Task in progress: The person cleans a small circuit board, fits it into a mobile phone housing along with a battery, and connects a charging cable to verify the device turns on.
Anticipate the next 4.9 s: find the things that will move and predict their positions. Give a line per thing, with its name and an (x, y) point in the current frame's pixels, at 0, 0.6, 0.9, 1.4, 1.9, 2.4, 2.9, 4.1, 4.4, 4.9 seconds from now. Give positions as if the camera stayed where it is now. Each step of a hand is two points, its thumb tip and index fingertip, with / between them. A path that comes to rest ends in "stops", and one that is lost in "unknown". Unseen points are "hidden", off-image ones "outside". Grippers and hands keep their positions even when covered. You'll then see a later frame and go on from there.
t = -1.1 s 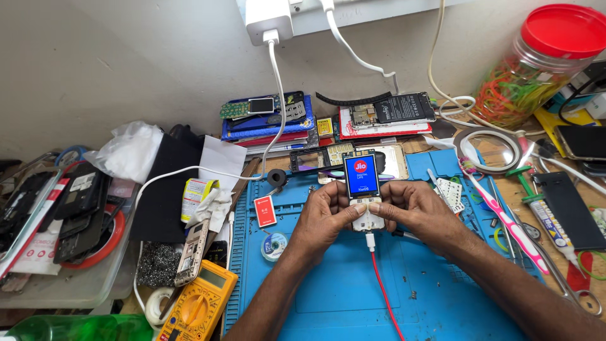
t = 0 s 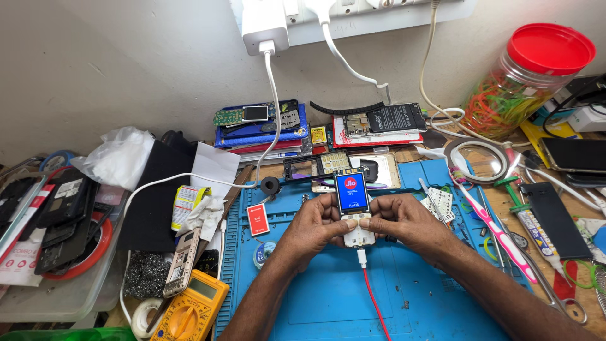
phone circuit board with blue screen and white keypad: (354, 208) (320, 188) (343, 196) (350, 197) (350, 201) (351, 202) (347, 207) (334, 232) (333, 243) (331, 248)
red charging cable with white plug: (372, 296) (353, 291) (363, 294) (364, 287) (362, 283) (362, 283) (361, 287) (357, 302) (363, 314) (364, 317)
left hand: (355, 224)/(353, 211) (322, 201)/(321, 192) (341, 211)/(342, 198) (349, 214)/(348, 201) (351, 217)/(349, 206) (351, 219)/(349, 206) (339, 214)/(342, 195) (316, 190)/(329, 191) (318, 199)/(322, 202) (318, 204)/(320, 206)
right hand: (363, 225)/(358, 225) (385, 174)/(379, 165) (370, 185)/(366, 180) (357, 218)/(355, 213) (356, 220)/(354, 219) (357, 220)/(356, 220) (355, 225)/(354, 222) (344, 248)/(344, 243) (343, 259)/(342, 253) (343, 263)/(344, 259)

